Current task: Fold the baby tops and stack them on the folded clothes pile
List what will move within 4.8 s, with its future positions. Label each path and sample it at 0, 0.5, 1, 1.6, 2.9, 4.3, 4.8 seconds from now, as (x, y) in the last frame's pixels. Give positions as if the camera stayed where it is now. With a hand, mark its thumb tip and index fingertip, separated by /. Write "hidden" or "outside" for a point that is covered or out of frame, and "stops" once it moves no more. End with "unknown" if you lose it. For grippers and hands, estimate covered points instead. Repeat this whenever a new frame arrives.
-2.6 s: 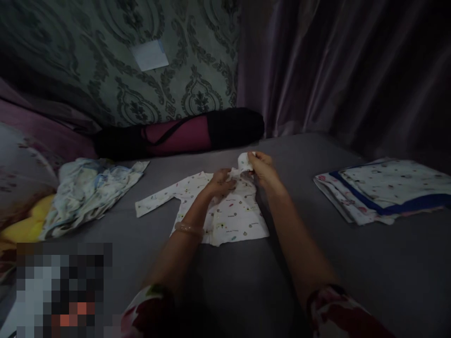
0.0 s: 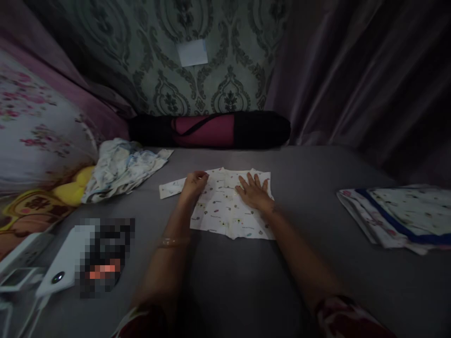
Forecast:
left hand: (207, 175)/(207, 175) (171, 184)/(163, 187) unknown

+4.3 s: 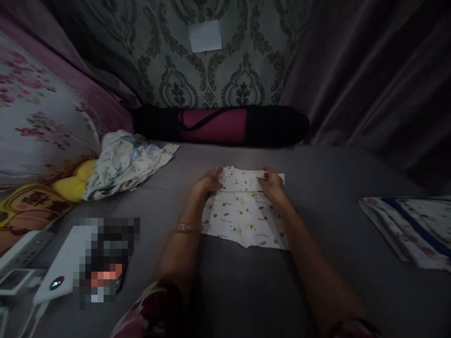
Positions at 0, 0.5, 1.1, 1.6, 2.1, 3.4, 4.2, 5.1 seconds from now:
left hand: (219, 187)/(224, 171) (231, 176)/(234, 168) (239, 179)/(232, 172) (233, 179)/(227, 171) (219, 196)/(217, 183) (218, 198)/(217, 187) (216, 197)/(220, 192) (208, 189)/(212, 189)
right hand: (261, 179)/(262, 168) (243, 182)/(245, 170) (238, 192)/(239, 178) (237, 191)/(237, 178) (248, 184)/(248, 172) (259, 178)/(267, 170) (244, 183)/(247, 175) (224, 179)/(230, 169)

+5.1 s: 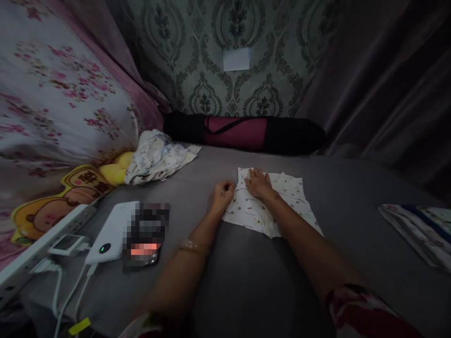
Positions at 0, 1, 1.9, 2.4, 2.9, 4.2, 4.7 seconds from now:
left hand: (232, 185)/(236, 186) (230, 184)/(233, 184) (230, 186)/(234, 185) (232, 187)/(235, 187) (227, 184)/(226, 184) (229, 219)/(239, 213) (236, 209)/(243, 208)
right hand: (246, 178)/(250, 171) (241, 174)/(249, 169) (267, 176)/(280, 174) (281, 179)/(286, 174) (308, 189)/(308, 185) (327, 243)/(307, 231) (322, 230)/(306, 224)

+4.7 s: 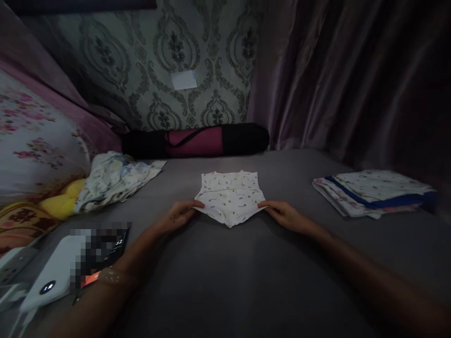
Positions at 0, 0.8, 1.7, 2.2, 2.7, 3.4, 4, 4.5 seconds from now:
white patterned baby top: (230, 197) (231, 180) (233, 182) (231, 182) stops
left hand: (196, 209)/(203, 208) (203, 172)/(207, 170) (220, 176)/(221, 174) (226, 181)/(225, 175) (225, 180)/(221, 174) (207, 178)/(201, 177) (208, 183)/(202, 186) (207, 180)/(207, 171)
right hand: (266, 209)/(257, 207) (258, 170)/(253, 170) (247, 173)/(245, 171) (228, 183)/(226, 175) (234, 180)/(234, 173) (255, 165)/(252, 169) (254, 182)/(258, 184) (251, 178)/(251, 171)

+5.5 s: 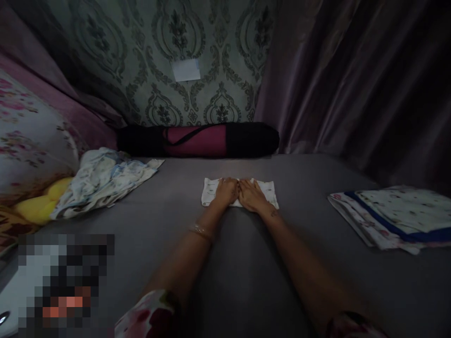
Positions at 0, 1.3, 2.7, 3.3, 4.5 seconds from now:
left hand: (237, 185)/(239, 182) (226, 184)/(219, 180) (179, 180)/(194, 176) (177, 176)/(191, 171) (228, 184)/(229, 181)
right hand: (240, 190)/(238, 181) (259, 188)/(260, 180) (227, 193)/(229, 185) (211, 187)/(215, 179) (230, 185)/(233, 179)

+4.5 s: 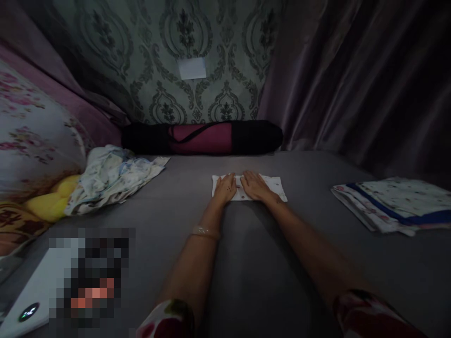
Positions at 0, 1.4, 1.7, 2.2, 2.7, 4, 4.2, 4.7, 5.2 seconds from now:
white patterned baby top: (248, 188) (249, 188) (249, 187) (247, 188) (247, 187) (255, 180) (255, 193) (256, 198) (250, 197)
left hand: (238, 179)/(239, 176) (248, 185)/(245, 183) (247, 184)/(241, 178) (238, 184)/(228, 176) (226, 180)/(225, 177) (227, 178)/(225, 177) (228, 193)/(227, 191) (229, 192)/(230, 193) (241, 190)/(241, 181)
right hand: (240, 180)/(242, 174) (246, 191)/(244, 180) (247, 189)/(244, 179) (258, 184)/(258, 177) (270, 179)/(265, 177) (283, 179)/(279, 177) (286, 193)/(281, 191) (280, 190)/(279, 192) (245, 193)/(241, 180)

